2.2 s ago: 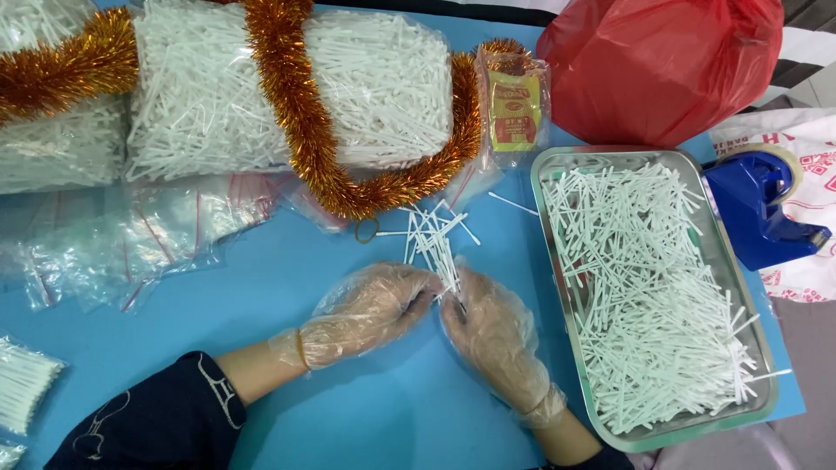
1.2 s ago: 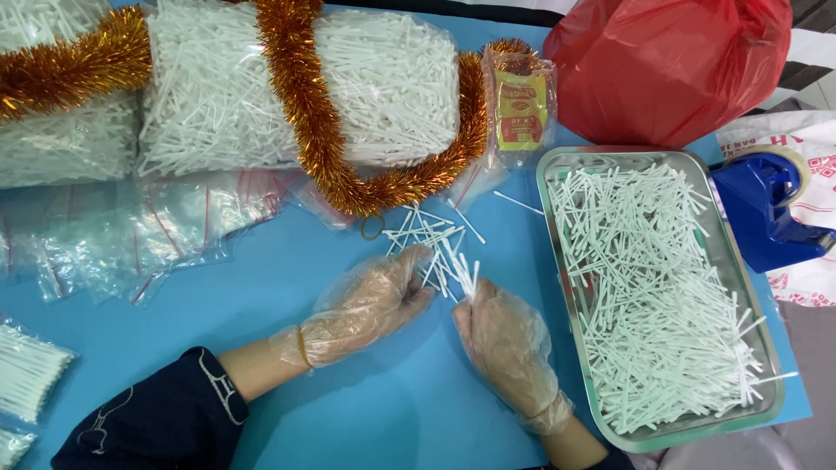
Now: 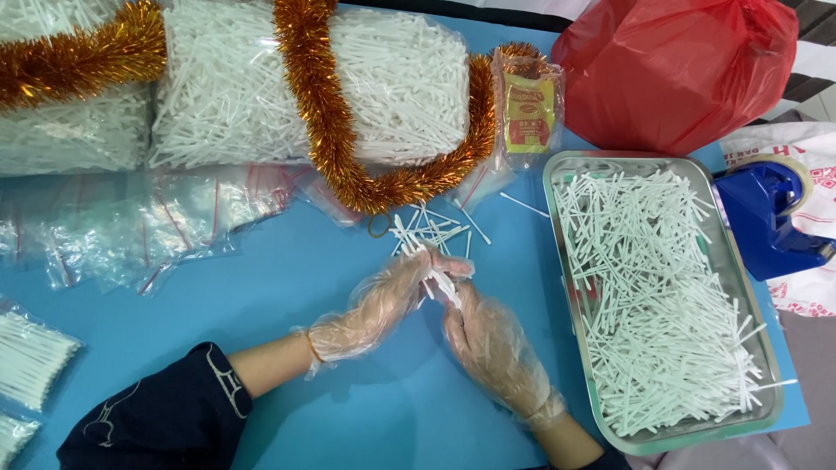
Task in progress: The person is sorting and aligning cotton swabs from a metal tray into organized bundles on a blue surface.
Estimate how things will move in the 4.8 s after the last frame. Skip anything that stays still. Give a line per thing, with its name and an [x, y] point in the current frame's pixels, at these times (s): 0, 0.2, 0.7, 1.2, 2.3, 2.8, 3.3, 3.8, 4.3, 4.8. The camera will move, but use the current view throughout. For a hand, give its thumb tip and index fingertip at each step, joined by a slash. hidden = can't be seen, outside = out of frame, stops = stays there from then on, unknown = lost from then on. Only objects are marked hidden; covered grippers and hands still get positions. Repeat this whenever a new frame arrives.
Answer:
bundle of white cotton swabs: [436, 274] [427, 260] [421, 279] [394, 311] [400, 302] [398, 298] [394, 307] [394, 303] [389, 287] [403, 296]
left hand: [430, 258]/[464, 266] [408, 232]/[442, 248] [415, 291]/[422, 309] [400, 315]/[414, 321] [417, 308]/[424, 326] [415, 307]/[420, 323] [417, 312]/[421, 337] [409, 305]/[423, 326] [409, 295]/[424, 307] [391, 324]/[421, 329]
right hand: [460, 315]/[452, 298] [457, 301]/[461, 289] [442, 297]/[481, 255] [401, 330]/[395, 286] [410, 292]/[413, 264] [399, 297]/[402, 263] [395, 303]/[394, 276] [417, 285]/[418, 264] [448, 262]/[452, 244] [435, 263]/[428, 241]

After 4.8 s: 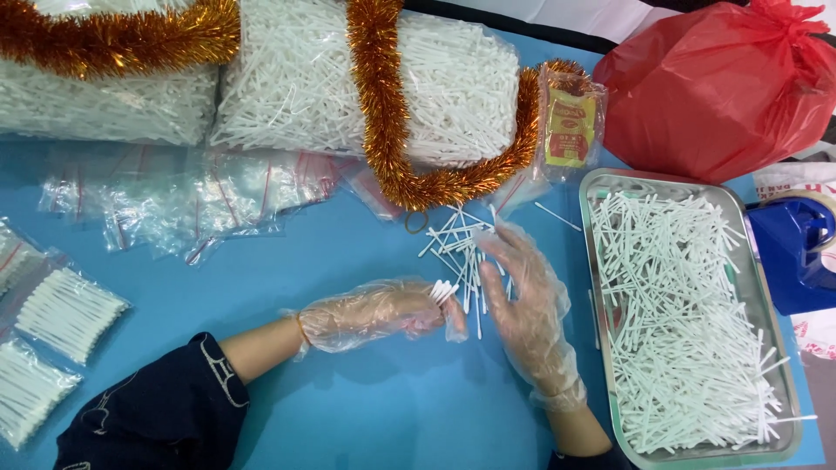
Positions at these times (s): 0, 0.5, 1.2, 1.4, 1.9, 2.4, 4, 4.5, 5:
bundle of white cotton swabs: [441, 294] [446, 295] [446, 299] [444, 297] [443, 296] [431, 270] [435, 313] [402, 329] [366, 317]
left hand: [429, 319]/[456, 327] [440, 314]/[446, 330] [444, 325]/[447, 344] [442, 323]/[447, 340] [445, 296]/[448, 326] [441, 279]/[462, 287] [427, 314]/[448, 325] [400, 358]/[423, 366] [341, 350]/[382, 339]
right hand: [482, 264]/[476, 241] [441, 301]/[447, 285] [447, 291]/[449, 281] [440, 295]/[442, 282] [463, 293]/[470, 278] [427, 318]/[431, 305] [434, 326]/[432, 297] [403, 336]/[392, 310] [340, 325]/[327, 291]

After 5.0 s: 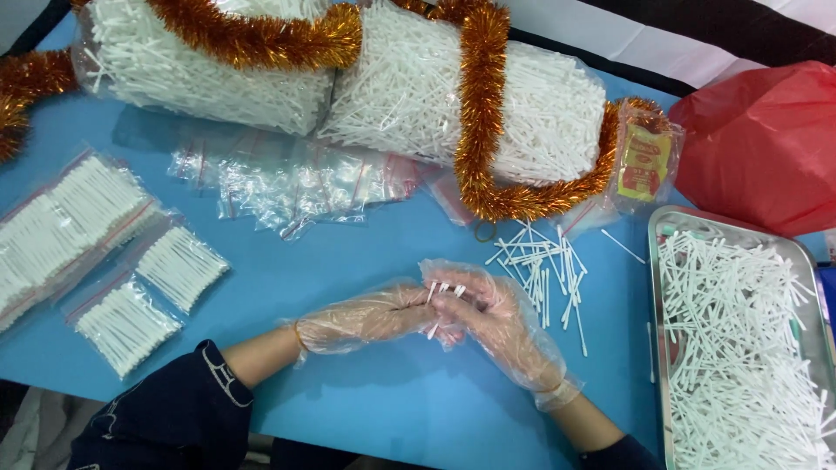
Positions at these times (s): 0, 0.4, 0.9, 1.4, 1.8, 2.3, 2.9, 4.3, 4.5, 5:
bundle of white cotton swabs: [441, 303] [421, 286] [396, 285] [394, 277] stops
bundle of white cotton swabs: hidden hidden hidden hidden hidden hidden [537, 273] [555, 271] [541, 280] [521, 298]
left hand: [449, 315]/[472, 318] [437, 297]/[422, 321] [378, 275]/[357, 281] [369, 273]/[357, 278] [368, 267]/[354, 278] [461, 294]/[486, 269] [486, 261]/[509, 269] [578, 284]/[571, 298] [571, 299]/[571, 300] [520, 306]/[532, 305]
right hand: [438, 299]/[430, 267] [403, 263]/[402, 257] [386, 251]/[385, 240] [407, 300]/[408, 260] [406, 286]/[406, 267] [537, 279]/[558, 278] [527, 291]/[538, 302] [543, 302]/[538, 313] [530, 306]/[533, 320] [521, 306]/[531, 276]

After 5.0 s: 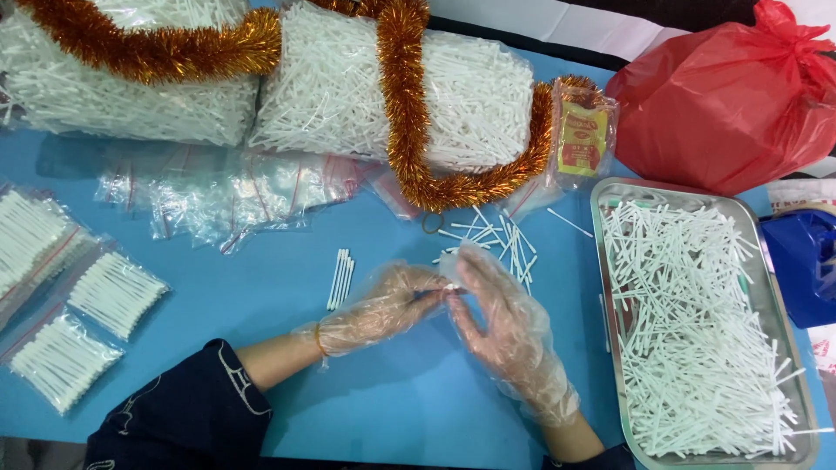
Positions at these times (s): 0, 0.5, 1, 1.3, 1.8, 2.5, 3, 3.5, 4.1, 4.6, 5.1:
bundle of white cotton swabs: [451, 287] [461, 288] [446, 310] [445, 313] [449, 311] [435, 281] [422, 257] [419, 263] [432, 296] [444, 325] [431, 336]
left hand: [455, 295]/[467, 292] [454, 309]/[455, 322] [466, 314]/[452, 336] [470, 316]/[453, 339] [460, 325]/[454, 341] [440, 289]/[458, 290] [431, 273]/[448, 274] [430, 270]/[441, 283] [441, 311]/[452, 316] [447, 332]/[456, 349] [441, 339]/[447, 364]
right hand: [449, 295]/[450, 264] [450, 298]/[460, 258] [450, 297]/[465, 242] [444, 301]/[454, 260] [444, 301]/[456, 269] [467, 301]/[471, 288] [439, 310]/[436, 296] [438, 328]/[444, 330] [441, 314]/[428, 287] [441, 312]/[432, 280] [430, 320]/[421, 295]

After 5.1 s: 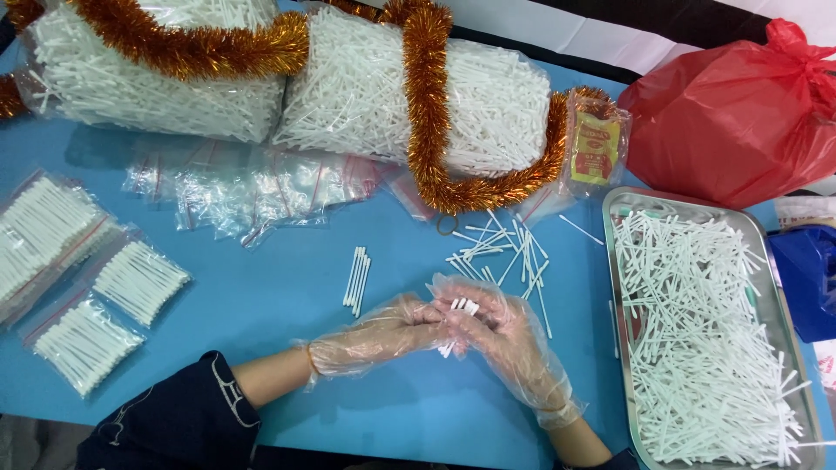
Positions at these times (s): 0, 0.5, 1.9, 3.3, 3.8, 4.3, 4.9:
bundle of white cotton swabs: [457, 324] [370, 301] [320, 295] [384, 270] stops
bundle of white cotton swabs: hidden hidden hidden [484, 276] [491, 267] [473, 290] [477, 289]
left hand: [462, 330]/[464, 356] [370, 309]/[359, 315] [347, 289]/[339, 276] [441, 255]/[449, 262] [509, 278]/[519, 271] [486, 284]/[499, 284] [467, 304]/[474, 308]
right hand: [449, 313]/[439, 290] [378, 277]/[375, 264] [382, 282]/[382, 248] [514, 316]/[500, 304] [496, 299]/[496, 292] [469, 308]/[475, 281] [469, 296]/[459, 265]

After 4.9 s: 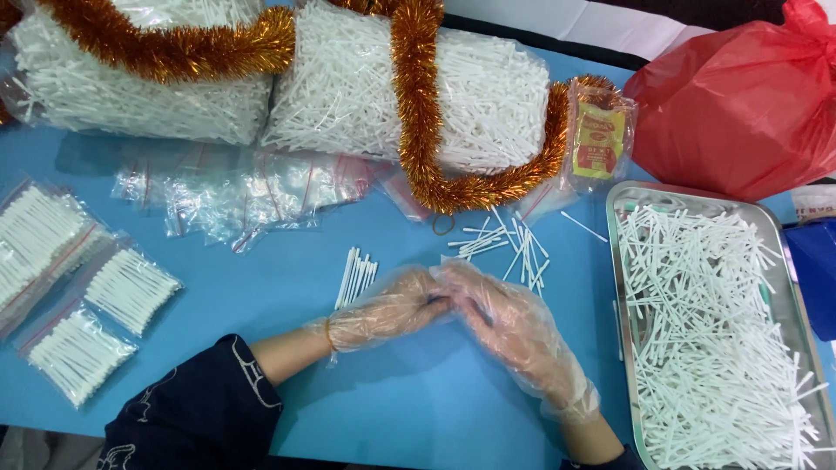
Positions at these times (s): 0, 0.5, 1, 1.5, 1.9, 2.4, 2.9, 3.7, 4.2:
bundle of white cotton swabs: [461, 289] [464, 288] [458, 294] [451, 284] [450, 289] [441, 275] [447, 255] [432, 251] [452, 276]
left hand: [455, 303]/[463, 307] [465, 297]/[473, 307] [471, 292]/[465, 313] [467, 291]/[461, 316] [464, 289]/[460, 315] [454, 268]/[474, 286] [441, 268]/[469, 266] [440, 246]/[457, 260] [460, 290]/[463, 311]
right hand: [454, 297]/[443, 265] [452, 300]/[444, 263] [464, 287]/[462, 256] [459, 283]/[462, 267] [459, 280]/[463, 267] [512, 269]/[521, 257] [460, 291]/[438, 288] [478, 285]/[460, 274] [465, 290]/[469, 241]

